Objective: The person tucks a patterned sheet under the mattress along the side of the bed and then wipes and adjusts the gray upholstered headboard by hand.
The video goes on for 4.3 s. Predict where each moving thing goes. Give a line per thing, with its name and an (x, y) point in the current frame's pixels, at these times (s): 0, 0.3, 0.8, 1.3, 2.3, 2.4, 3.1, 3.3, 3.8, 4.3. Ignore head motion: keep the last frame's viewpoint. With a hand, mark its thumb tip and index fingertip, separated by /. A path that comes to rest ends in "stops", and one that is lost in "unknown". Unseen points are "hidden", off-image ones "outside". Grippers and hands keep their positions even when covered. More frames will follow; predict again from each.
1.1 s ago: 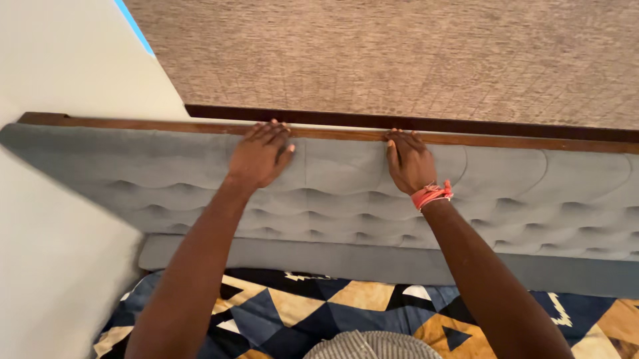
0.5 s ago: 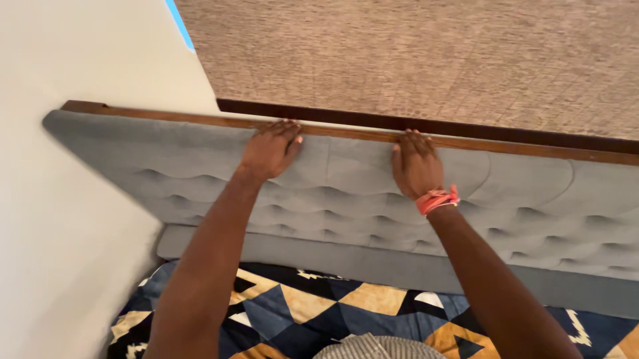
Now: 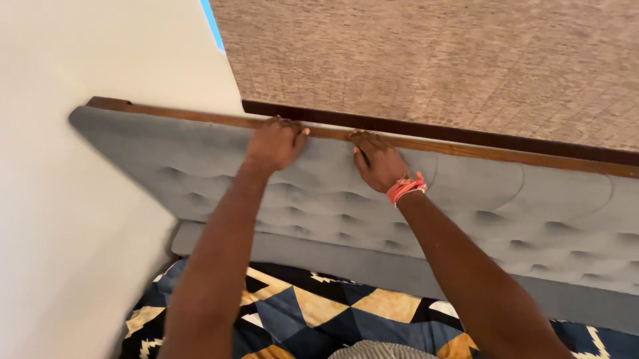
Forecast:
left hand: (305, 133)/(299, 130) (326, 146)/(322, 132) (290, 113)/(292, 118) (255, 107)/(267, 101) (260, 117)/(264, 98) (260, 117)/(263, 98) (253, 120)/(247, 100) (257, 125)/(249, 100) (274, 127)/(251, 104) (277, 128)/(252, 104)
right hand: (356, 150)/(351, 135) (357, 150)/(353, 136) (354, 156)/(345, 137) (280, 146)/(277, 124) (274, 144)/(270, 130) (275, 144)/(270, 127) (275, 148)/(267, 123) (288, 147)/(294, 120) (299, 141)/(305, 126) (304, 148)/(307, 129)

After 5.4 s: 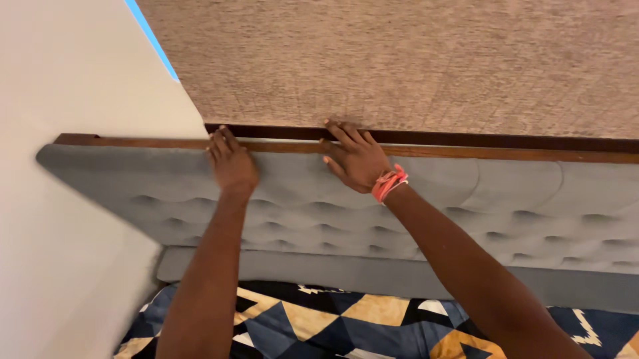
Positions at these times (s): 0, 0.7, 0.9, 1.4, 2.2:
left hand: (247, 148)/(224, 127) (332, 161)/(332, 140) (347, 169)/(359, 142) (380, 165)/(388, 136) (410, 156)/(403, 136)
right hand: (327, 164)/(327, 146) (391, 162)/(389, 147) (410, 170)/(403, 154) (406, 168)/(403, 153) (449, 162)/(442, 147)

